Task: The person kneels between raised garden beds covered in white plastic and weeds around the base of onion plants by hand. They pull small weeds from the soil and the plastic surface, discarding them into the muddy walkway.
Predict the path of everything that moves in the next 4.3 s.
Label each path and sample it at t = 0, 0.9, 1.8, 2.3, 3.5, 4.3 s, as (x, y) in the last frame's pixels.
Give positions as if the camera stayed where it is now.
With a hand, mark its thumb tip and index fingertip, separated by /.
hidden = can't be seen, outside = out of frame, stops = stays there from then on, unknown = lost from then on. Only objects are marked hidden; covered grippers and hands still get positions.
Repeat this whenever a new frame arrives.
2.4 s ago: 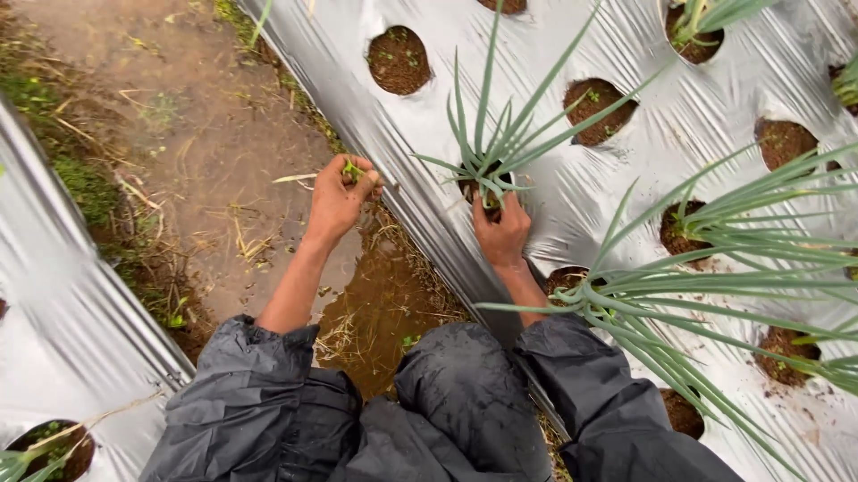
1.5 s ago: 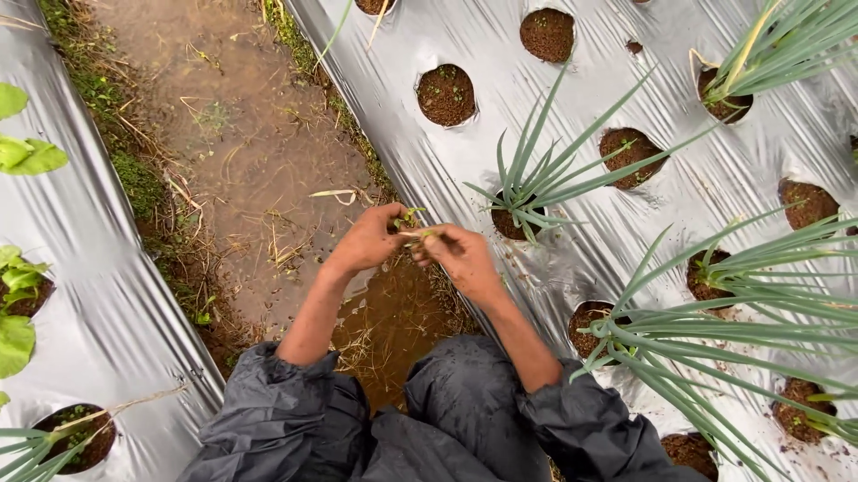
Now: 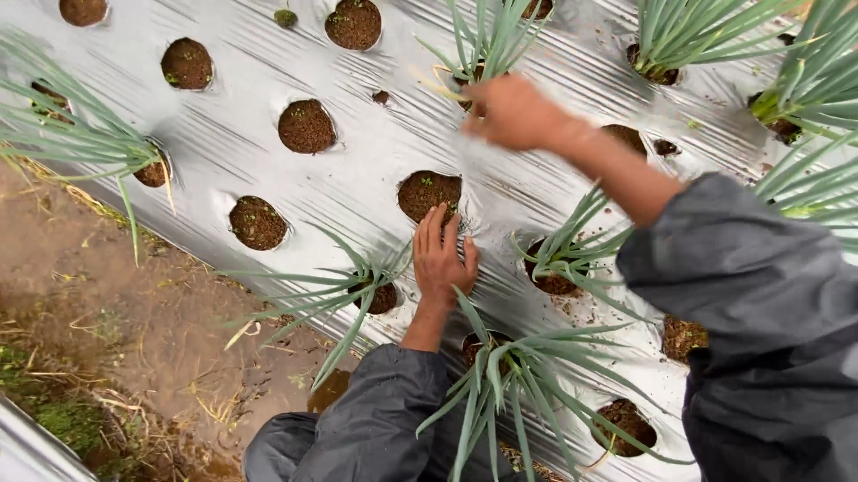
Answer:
long yellowed onion leaf: (442, 91) (442, 91) (442, 91) (423, 105) (457, 79) (498, 106)
right hand: (464, 127)/(453, 93) (468, 123)/(463, 117) (470, 131)/(463, 126) (479, 135)/(466, 118) (474, 116)/(475, 120) (501, 117)/(511, 111)

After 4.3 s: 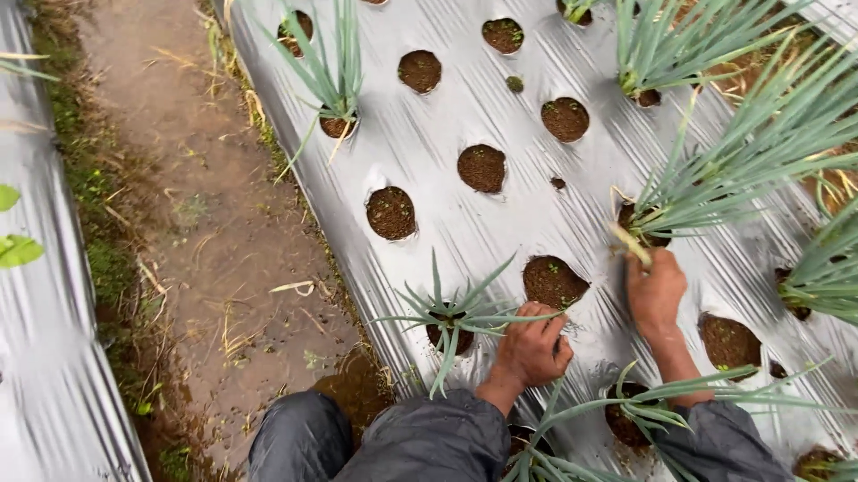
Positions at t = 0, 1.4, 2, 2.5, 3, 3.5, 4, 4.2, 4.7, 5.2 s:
long yellowed onion leaf: (630, 244) (589, 239) (585, 274) (289, 297) stops
left hand: (565, 340)/(566, 320) (554, 335)/(557, 314) (556, 348)/(550, 306) (324, 377)/(328, 359) outside outside outside outside outside outside
right hand: (634, 256)/(645, 256) (621, 262)/(626, 236) (516, 308)/(528, 289) (267, 350)/(265, 330) (35, 433)/(14, 429) outside (37, 448)/(57, 441) outside outside outside

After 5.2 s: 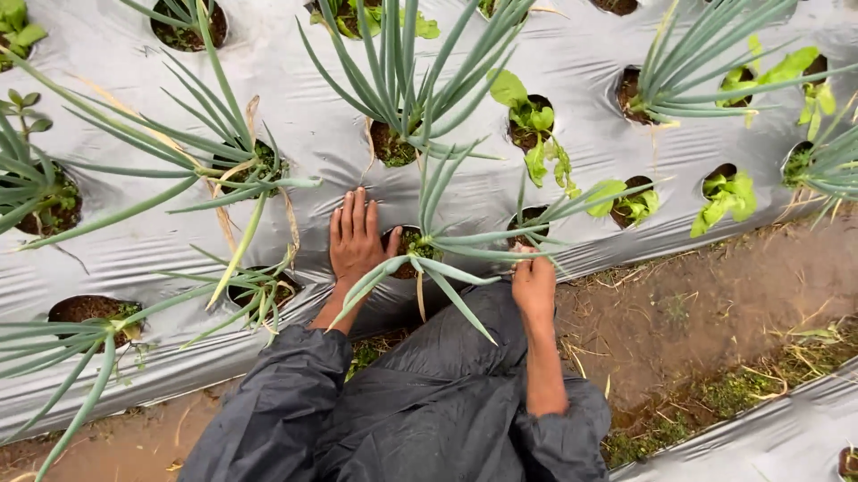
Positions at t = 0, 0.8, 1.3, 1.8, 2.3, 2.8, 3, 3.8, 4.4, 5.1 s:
thin withered leaf strand: (369, 150) (369, 150) (369, 150) (369, 150) (369, 150) (380, 128) (438, 68) hidden hidden hidden
left hand: (399, 226)/(373, 202) (397, 223)/(373, 196) (396, 224)/(373, 198) (397, 224)/(375, 196) (396, 221)/(375, 194) (395, 222)/(376, 194) (392, 225)/(373, 194) (381, 259)/(369, 232) (233, 295)/(220, 315) (229, 295)/(218, 314)
right hand: (527, 256)/(518, 257) (415, 138)/(425, 150) (437, 94)/(435, 92) (428, 105)/(418, 110) (401, 117)/(402, 113) (425, 77)/(424, 79) (457, 83)/(457, 72) (282, 321)/(250, 305) (289, 284)/(288, 272) (297, 281)/(291, 279)

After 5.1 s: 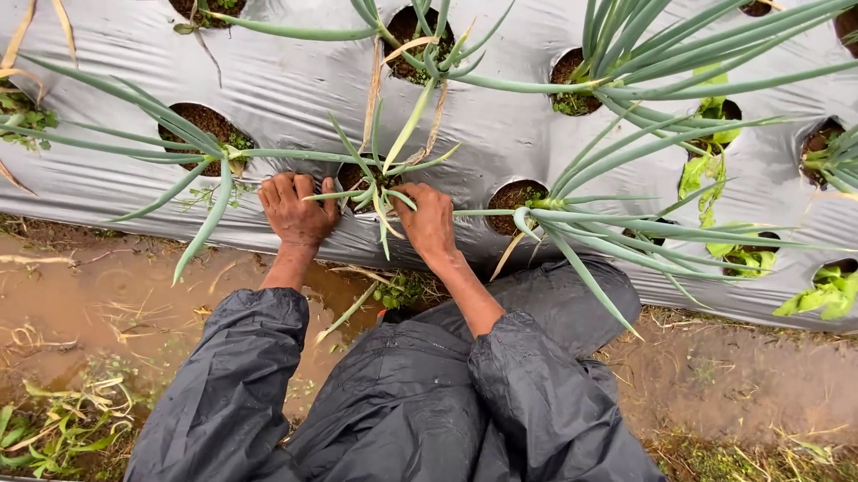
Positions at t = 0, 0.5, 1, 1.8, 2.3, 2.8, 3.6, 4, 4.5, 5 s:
bunch of dry onion leaves and weeds: (409, 47) (409, 47) (409, 47) (409, 47) (409, 47) (409, 47) (409, 47) (418, 55) (456, 60) (464, 53)
right hand: (398, 194)/(393, 189) (397, 197)/(401, 196) (402, 192)/(391, 187) (455, 80)/(451, 77) (484, 44)/(481, 17) (445, 44)/(445, 43) (437, 51)/(428, 26) (434, 50)/(438, 45) (467, 71)/(473, 90) (442, 93)/(447, 50)

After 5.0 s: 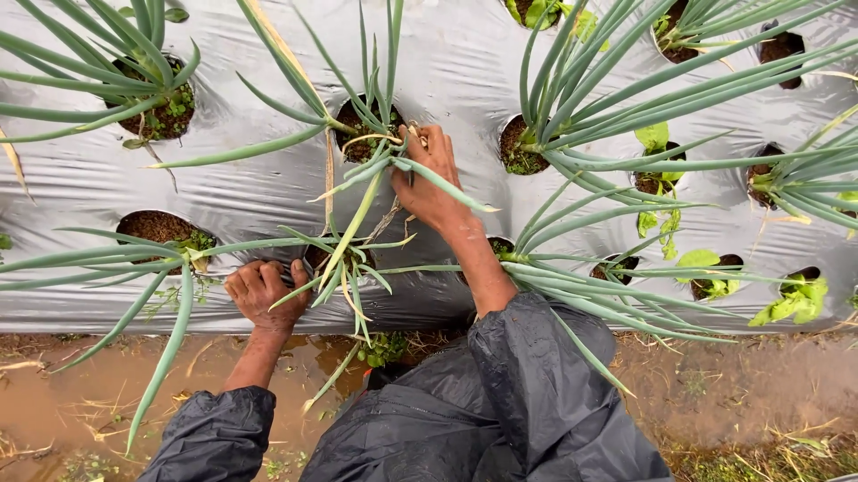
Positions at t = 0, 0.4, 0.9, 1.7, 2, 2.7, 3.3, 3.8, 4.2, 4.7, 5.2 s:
bunch of dry onion leaves and weeds: (414, 134) (406, 138) (396, 174) (441, 157) (406, 103) (405, 104) (402, 106) (404, 103) (410, 107) (408, 99) (433, 111)
left hand: (294, 260)/(278, 276) (294, 260)/(277, 276) (296, 261)/(278, 276) (297, 261)/(280, 274) (296, 261)/(280, 273) (297, 261)/(278, 271) (304, 223)/(294, 221) (343, 159)/(333, 156) (346, 149)/(338, 144) (362, 133)/(355, 114) (359, 138)/(358, 137)
right hand: (399, 170)/(398, 131) (393, 163)/(397, 160) (390, 190)/(384, 181) (431, 165)/(426, 163) (397, 128)/(394, 118) (408, 131)/(395, 115) (389, 129)/(397, 126) (396, 124)/(402, 123) (404, 119)/(410, 122) (401, 122)/(396, 101) (422, 131)/(420, 125)

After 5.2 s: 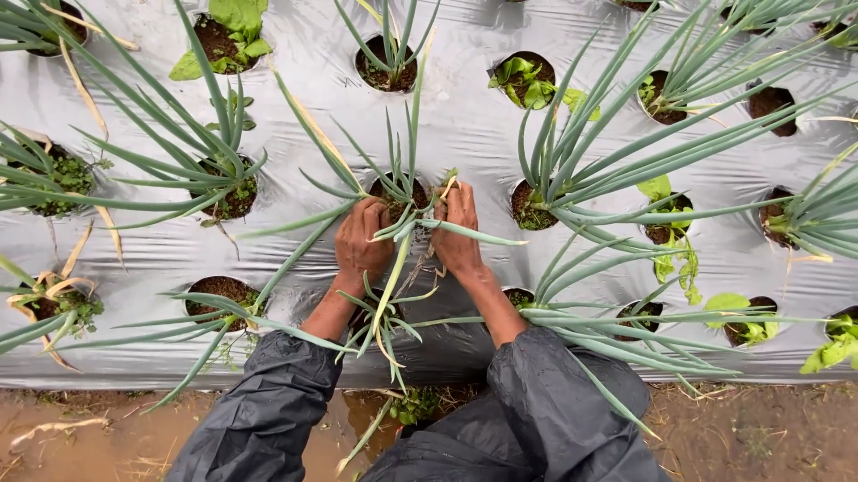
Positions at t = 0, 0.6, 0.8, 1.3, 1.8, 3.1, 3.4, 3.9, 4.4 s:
bunch of dry onion leaves and weeds: (448, 183) (470, 210) (444, 156) (423, 183) (376, 170) (681, 435) (770, 475) (661, 467) (613, 447)
left hand: (386, 210)/(385, 208) (364, 226)/(370, 224) (353, 230)/(359, 220) (357, 228)/(355, 204) (373, 228)/(371, 220) (481, 331)/(470, 332) outside (691, 471)/(704, 470) (662, 365)/(697, 345)
right hand: (439, 200)/(437, 195) (455, 206)/(462, 226) (427, 151)/(434, 155) (369, 179)/(385, 188) (375, 188)/(384, 188) (687, 454)/(663, 423) outside/(750, 459) (668, 466)/(669, 469) (595, 462)/(600, 449)

